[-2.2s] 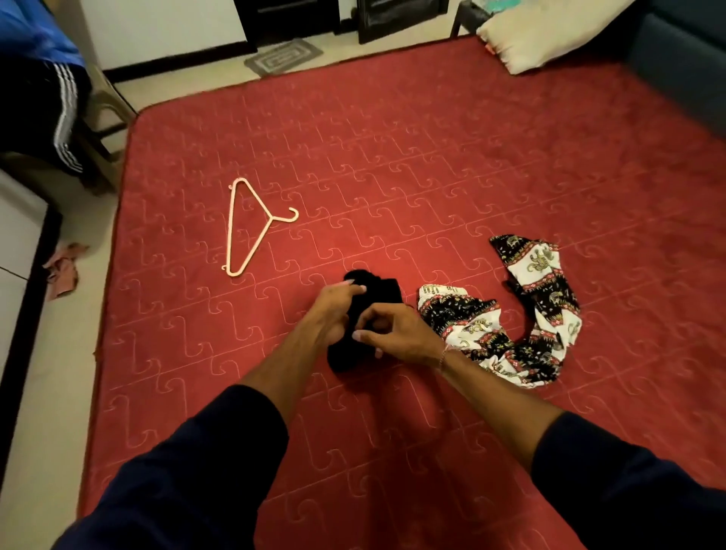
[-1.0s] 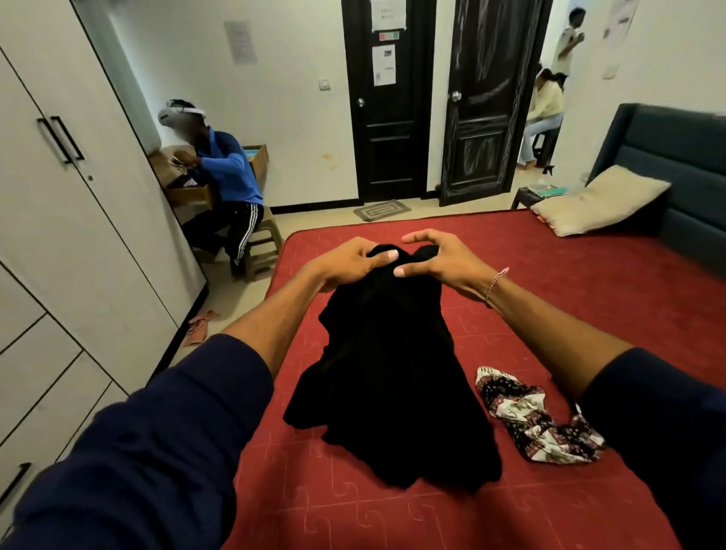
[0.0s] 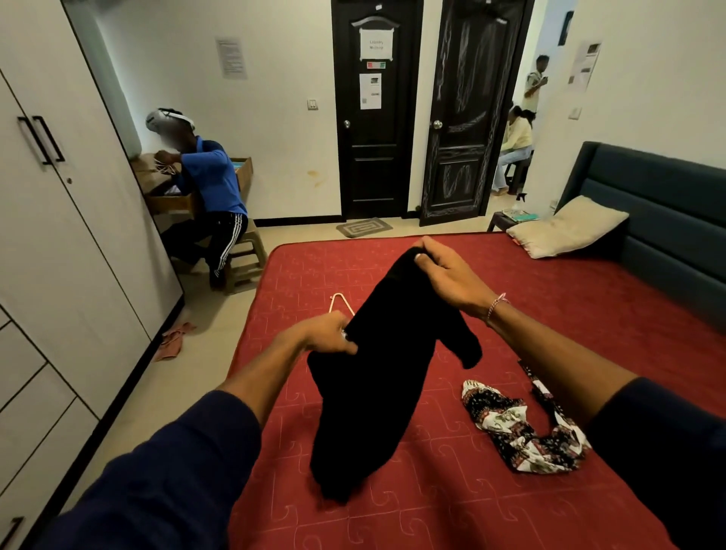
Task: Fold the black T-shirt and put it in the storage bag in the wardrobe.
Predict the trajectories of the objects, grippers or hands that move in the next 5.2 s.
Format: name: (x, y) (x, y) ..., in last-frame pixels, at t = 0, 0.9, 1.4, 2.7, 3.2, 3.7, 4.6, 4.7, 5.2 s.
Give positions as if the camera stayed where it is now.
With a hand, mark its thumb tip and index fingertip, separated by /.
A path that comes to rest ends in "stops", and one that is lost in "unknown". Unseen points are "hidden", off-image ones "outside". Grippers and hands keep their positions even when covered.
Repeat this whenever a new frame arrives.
black T-shirt: (380, 369) (348, 411) (373, 438) (357, 471) (356, 471) (372, 465) (374, 464) (374, 465) (356, 449)
left hand: (352, 352)/(352, 352) (248, 275)/(249, 279) (236, 295)/(259, 288) (301, 382)/(290, 387) (310, 389)/(301, 390) (384, 401)/(384, 398) (398, 403)/(388, 384) (397, 403)/(388, 385) (409, 405)/(407, 392)
right hand: (417, 255)/(409, 262) (469, 261)/(464, 255) (477, 315)/(481, 304) (404, 379)/(412, 377) (388, 388)/(395, 386) (378, 381)/(401, 396) (433, 403)/(438, 409) (430, 399)/(436, 406) (439, 404)/(443, 404)

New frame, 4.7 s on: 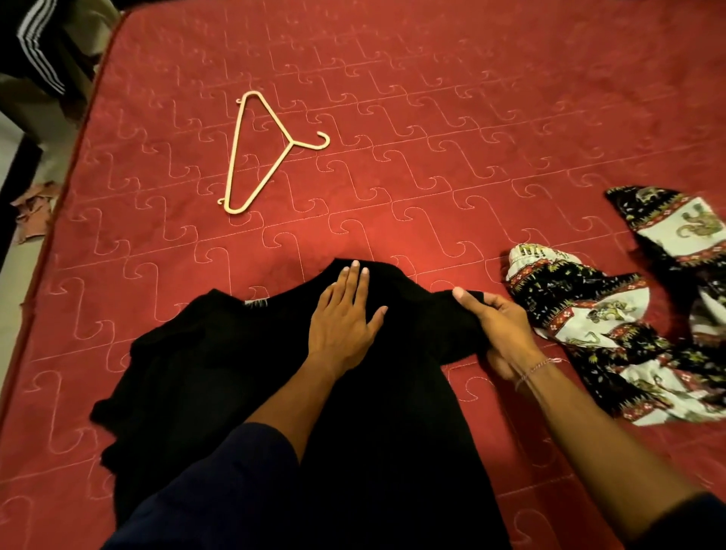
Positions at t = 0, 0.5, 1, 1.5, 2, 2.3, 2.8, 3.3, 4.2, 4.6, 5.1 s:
black T-shirt: (340, 431) (302, 408) (290, 402) (291, 402) (288, 406) (287, 405) (280, 407) (313, 433) (283, 458) (264, 478) (272, 474)
left hand: (380, 305)/(360, 268) (404, 308)/(398, 279) (417, 311)/(396, 273) (427, 318)/(396, 272) (433, 322)/(395, 272) (435, 320)/(397, 271) (424, 314)/(399, 270) (336, 333)/(328, 294) (128, 356)/(129, 369) (97, 393)/(95, 398) (63, 393)/(73, 397)
right hand: (450, 296)/(457, 303) (465, 302)/(472, 298) (485, 321)/(472, 290) (483, 271)/(481, 281) (463, 285)/(483, 320) (474, 293)/(474, 314) (467, 304)/(482, 284) (424, 310)/(439, 275) (145, 376)/(176, 312) (121, 416)/(162, 325) (128, 382)/(159, 324)

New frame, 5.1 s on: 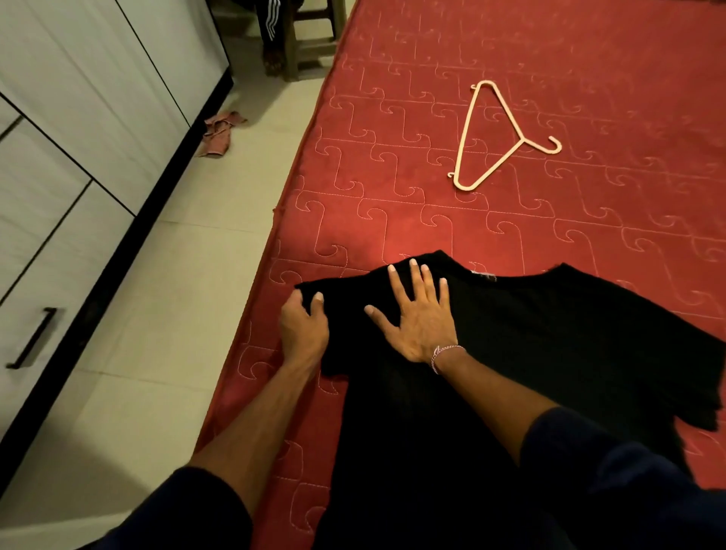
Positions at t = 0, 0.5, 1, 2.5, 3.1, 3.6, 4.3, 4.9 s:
black T-shirt: (488, 437) (483, 437) (514, 457) outside (516, 541) (526, 547) (535, 546) (540, 521)
left hand: (316, 295)/(318, 301) (307, 287)/(290, 293) (312, 351)/(301, 361) outside outside outside outside outside
right hand: (372, 306)/(395, 265) (364, 309)/(393, 257) (372, 390)/(389, 342) outside outside outside outside outside

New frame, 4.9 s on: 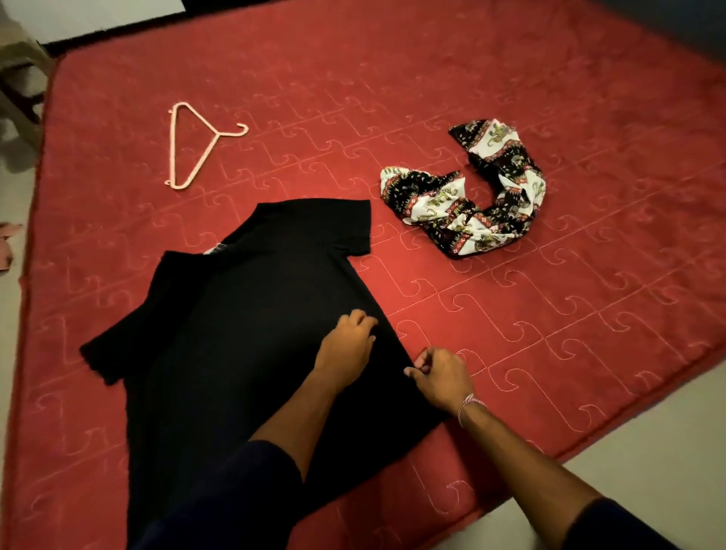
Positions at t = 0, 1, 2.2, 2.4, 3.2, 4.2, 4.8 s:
black T-shirt: (261, 357) (296, 345) (243, 376) (244, 371) (240, 335) (231, 313) (245, 308)
left hand: (372, 334)/(374, 318) (349, 279)/(359, 274) (260, 314)/(250, 265) (268, 304)/(243, 266) (223, 271)/(210, 259) (251, 205)/(252, 226) (260, 204)/(260, 209)
right hand: (406, 370)/(419, 373) (412, 368)/(422, 368) (320, 437)/(303, 392) (306, 441)/(304, 399) (294, 239)/(306, 236) (259, 246)/(265, 226) (269, 247)/(284, 232)

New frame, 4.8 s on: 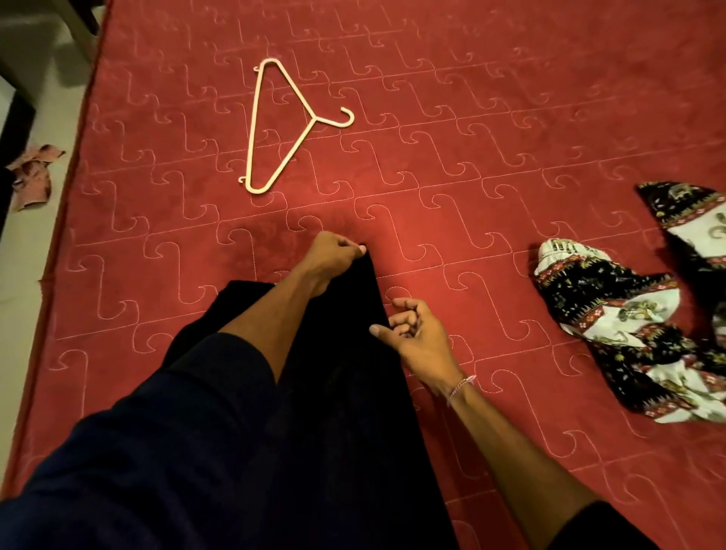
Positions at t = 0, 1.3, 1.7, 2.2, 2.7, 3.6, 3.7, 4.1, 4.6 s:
black T-shirt: (323, 408) (296, 496) (298, 533) outside outside (287, 530) (295, 533) (306, 502) (305, 452)
left hand: (364, 250)/(363, 257) (347, 407)/(326, 416) (342, 435)/(331, 434) outside outside outside (331, 525)/(312, 543) (283, 384)/(259, 370) (296, 321)/(269, 333)
right hand: (371, 329)/(391, 303) outside outside outside outside outside outside/(385, 533) (365, 405)/(362, 386) (333, 348)/(344, 312)

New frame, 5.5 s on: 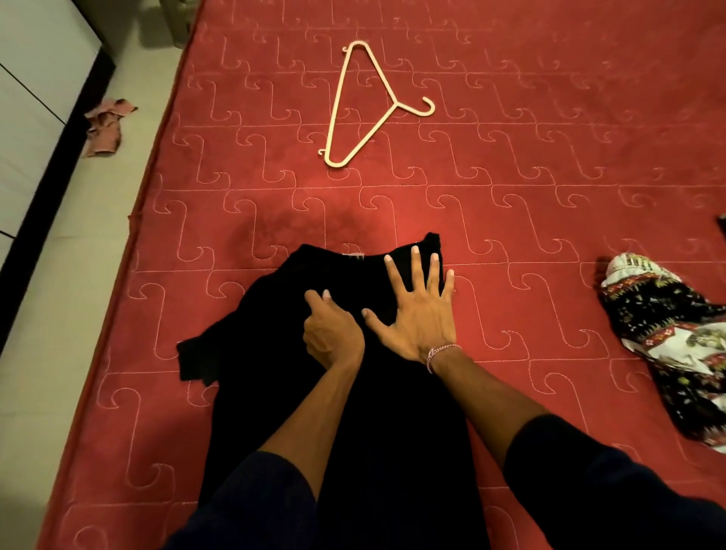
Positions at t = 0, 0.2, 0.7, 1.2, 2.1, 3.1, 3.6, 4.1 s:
black T-shirt: (352, 408) (348, 406) (352, 410) (342, 406) (331, 393) (326, 395) (312, 399) (322, 403)
left hand: (324, 291)/(321, 301) (322, 290)/(318, 296) (403, 288)/(404, 276) (414, 323)/(407, 289) (234, 294)/(237, 297) (155, 294)/(153, 293) (152, 299)/(159, 306) (217, 304)/(213, 309)
right hand: (367, 309)/(392, 258) (374, 297)/(399, 254) (426, 293)/(422, 287) (433, 304)/(440, 276) (269, 251)/(268, 250) (234, 295)/(256, 259) (199, 306)/(224, 280) (284, 276)/(277, 288)

